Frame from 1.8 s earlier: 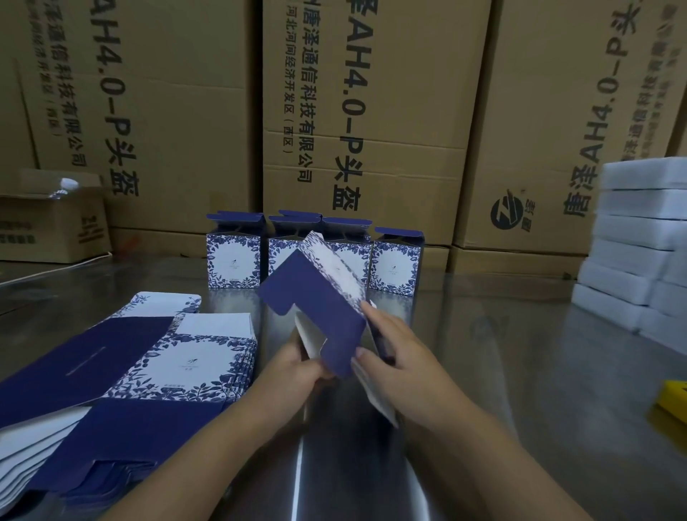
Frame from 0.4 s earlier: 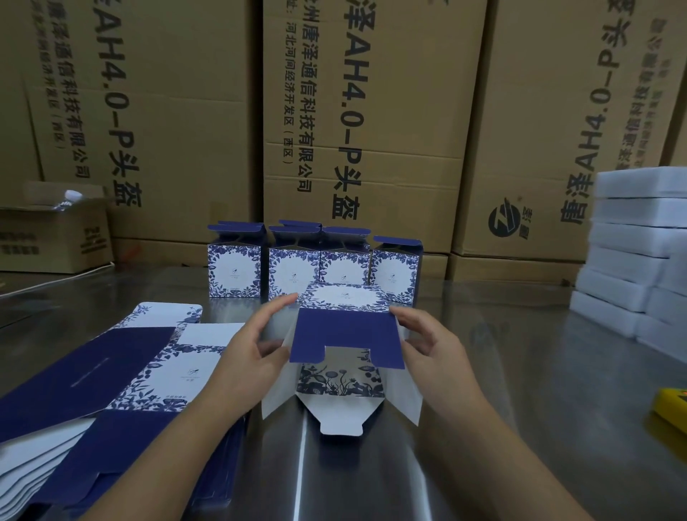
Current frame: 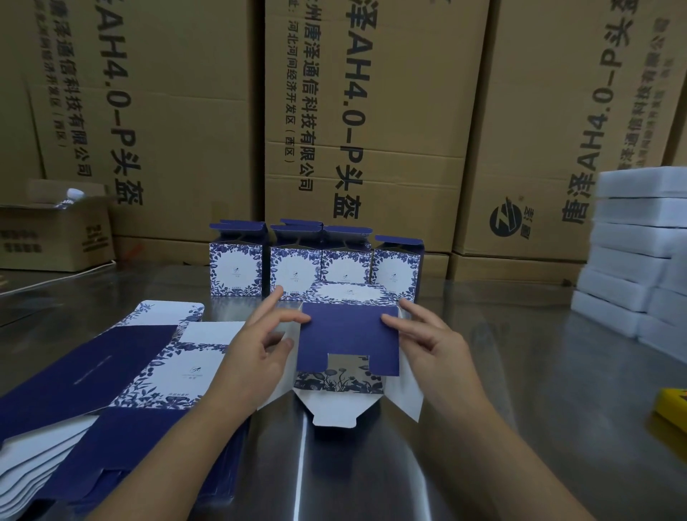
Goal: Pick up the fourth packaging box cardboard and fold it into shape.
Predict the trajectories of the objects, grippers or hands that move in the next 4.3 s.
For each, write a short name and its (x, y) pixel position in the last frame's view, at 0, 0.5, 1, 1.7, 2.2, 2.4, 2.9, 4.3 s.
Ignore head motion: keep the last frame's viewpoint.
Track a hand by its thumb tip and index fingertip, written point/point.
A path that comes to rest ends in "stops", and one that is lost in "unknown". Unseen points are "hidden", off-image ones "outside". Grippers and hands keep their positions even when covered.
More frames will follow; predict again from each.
navy and white floral packaging box: (343, 346) (342, 349) (341, 366) (342, 366) (341, 367) (341, 367) (341, 371) (347, 373)
left hand: (291, 339)/(314, 321) (293, 339)/(314, 309) (304, 324)/(315, 317) (315, 334)/(323, 323) (316, 334)/(324, 324) (316, 333)/(326, 324) (331, 338)/(334, 329) (335, 345)/(339, 336)
right hand: (398, 333)/(381, 318) (401, 342)/(375, 335) (395, 342)/(392, 355) (371, 338)/(371, 330) (374, 337)/(373, 334) (373, 337)/(373, 337) (356, 346)/(353, 332) (349, 348)/(348, 336)

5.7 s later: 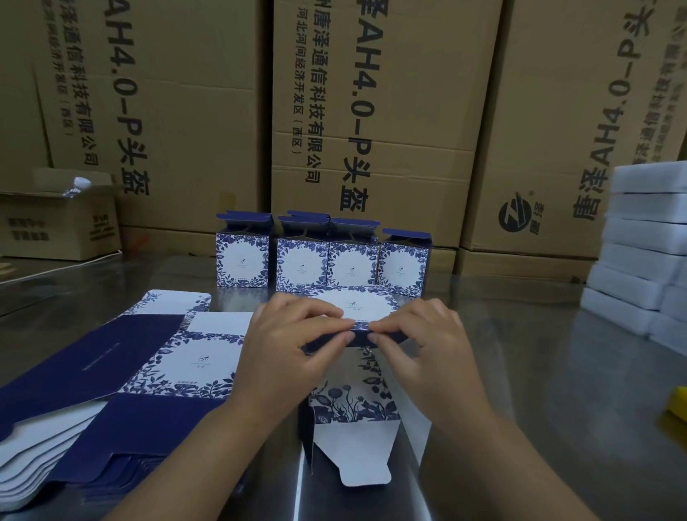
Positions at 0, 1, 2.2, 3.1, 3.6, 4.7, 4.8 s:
navy and white floral packaging box: (352, 363) (339, 361) (339, 364) (339, 359) (344, 351) stops
left hand: (350, 326)/(353, 320) (337, 326)/(340, 316) (352, 328)/(354, 323) (343, 323)/(343, 320) (313, 317)/(315, 307) (308, 314)/(309, 311) (309, 313)/(309, 312)
right hand: (372, 334)/(372, 328) (381, 330)/(382, 323) (361, 332)/(363, 327) (367, 331)/(367, 322) (383, 329)/(382, 318) (390, 327)/(390, 321) (390, 327)/(391, 319)

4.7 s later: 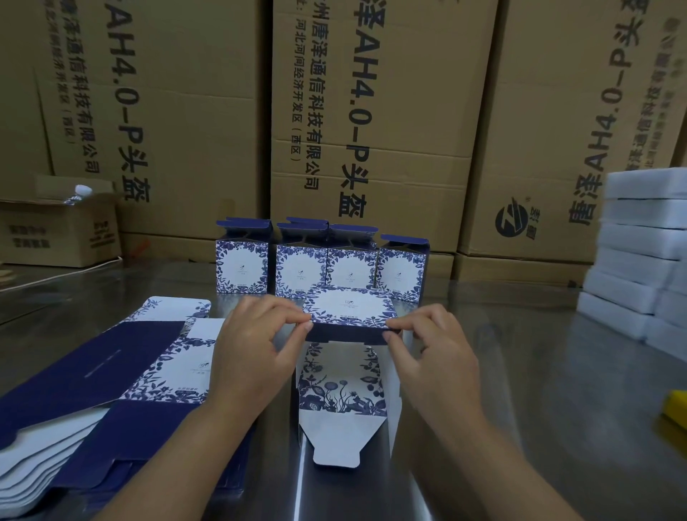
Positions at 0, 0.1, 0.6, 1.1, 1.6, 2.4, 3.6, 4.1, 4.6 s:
navy and white floral packaging box: (345, 357) (345, 357) (344, 357) (340, 353) (342, 352) (349, 330) (335, 353) stops
left hand: (307, 320)/(307, 317) (308, 320)/(308, 318) (305, 320)/(306, 321) (300, 315)/(300, 320) (300, 323)/(303, 317) (307, 330)/(289, 312) (313, 341)/(317, 306) (309, 336)/(315, 303) (291, 331)/(318, 308)
right hand: (387, 333)/(387, 327) (387, 333)/(388, 325) (386, 331)/(384, 324) (378, 341)/(383, 297) (373, 377)/(369, 362) (399, 306)/(408, 316) (378, 345)/(369, 309) (379, 369)/(363, 339) (380, 364)/(349, 357)

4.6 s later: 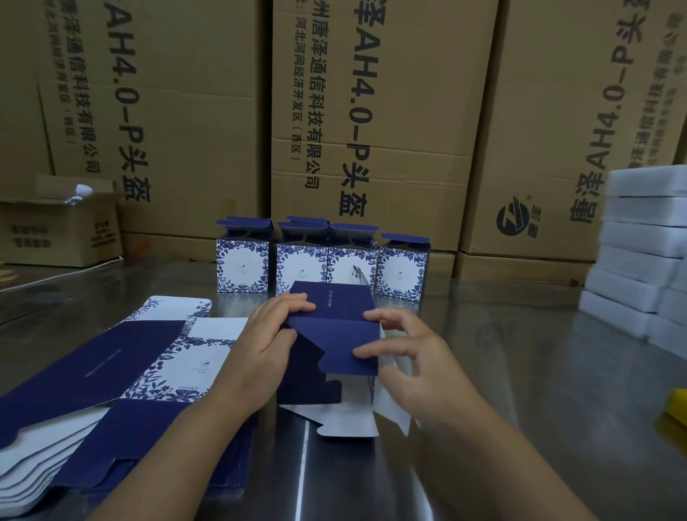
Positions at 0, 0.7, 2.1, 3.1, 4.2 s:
navy and white floral packaging box: (333, 352) (340, 360) (342, 360) (344, 362) (349, 362)
left hand: (291, 330)/(318, 307) (339, 350)/(337, 319) (344, 339)/(352, 317) (349, 335)/(358, 320) (325, 332)/(328, 317)
right hand: (381, 363)/(350, 356) (370, 342)/(363, 324) (360, 342)/(361, 330) (355, 341)/(353, 329) (360, 336)/(360, 325)

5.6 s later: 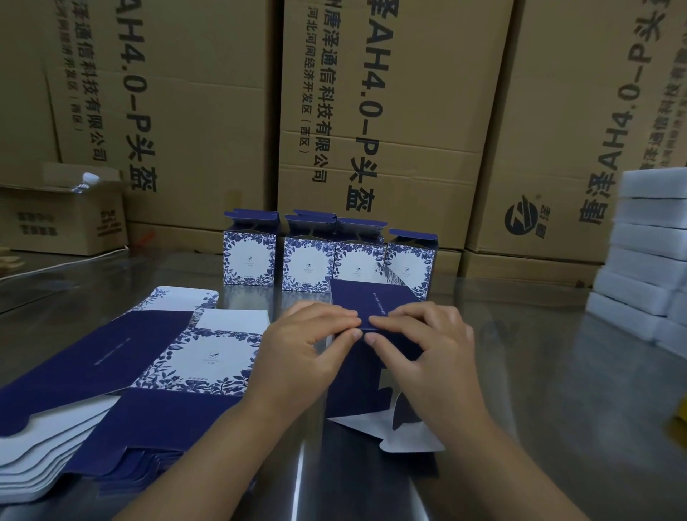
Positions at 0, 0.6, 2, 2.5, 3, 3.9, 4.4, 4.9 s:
navy and white floral packaging box: (370, 358) (369, 358) (367, 355) (357, 344) (352, 343) (364, 349) (373, 352) (373, 352)
left hand: (357, 330)/(359, 321) (358, 328)/(360, 321) (340, 323)/(348, 312) (318, 313)/(327, 300) (312, 310)/(321, 298) (326, 315)/(335, 304) (372, 357)/(357, 306) (377, 371)/(356, 309)
right hand: (368, 334)/(369, 318) (367, 332)/(365, 320) (385, 329)/(380, 311) (417, 313)/(406, 316) (410, 311)/(395, 336) (381, 330)/(387, 300) (381, 349)/(385, 307) (378, 348)/(385, 312)

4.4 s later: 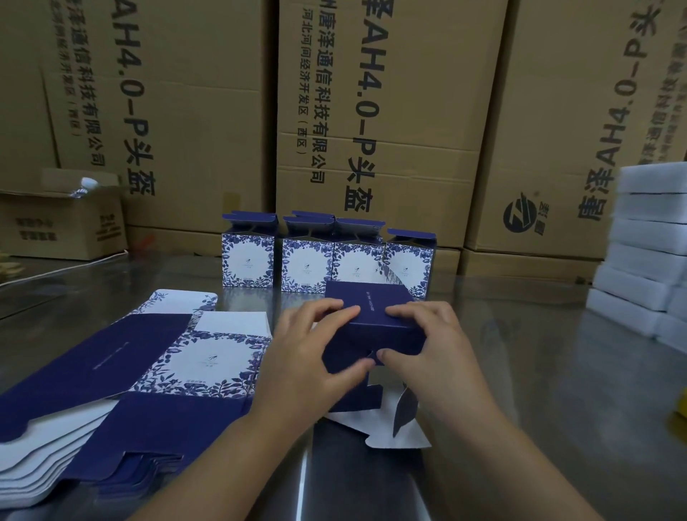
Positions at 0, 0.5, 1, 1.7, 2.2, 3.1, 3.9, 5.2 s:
navy and white floral packaging box: (370, 352) (371, 352) (370, 353) (372, 353) (366, 350) (326, 315) (364, 317) (368, 330)
left hand: (369, 357)/(354, 307) (375, 371)/(353, 309) (380, 370)/(357, 307) (384, 373)/(359, 311) (374, 366)/(350, 307) (326, 316)/(292, 314) (301, 316)/(345, 364) (325, 338)/(341, 355)
right hand: (378, 349)/(382, 307) (376, 348)/(382, 312) (375, 348)/(384, 312) (381, 344)/(386, 310) (374, 339)/(379, 310) (385, 313)/(372, 297) (428, 301)/(403, 281) (430, 305)/(400, 302)

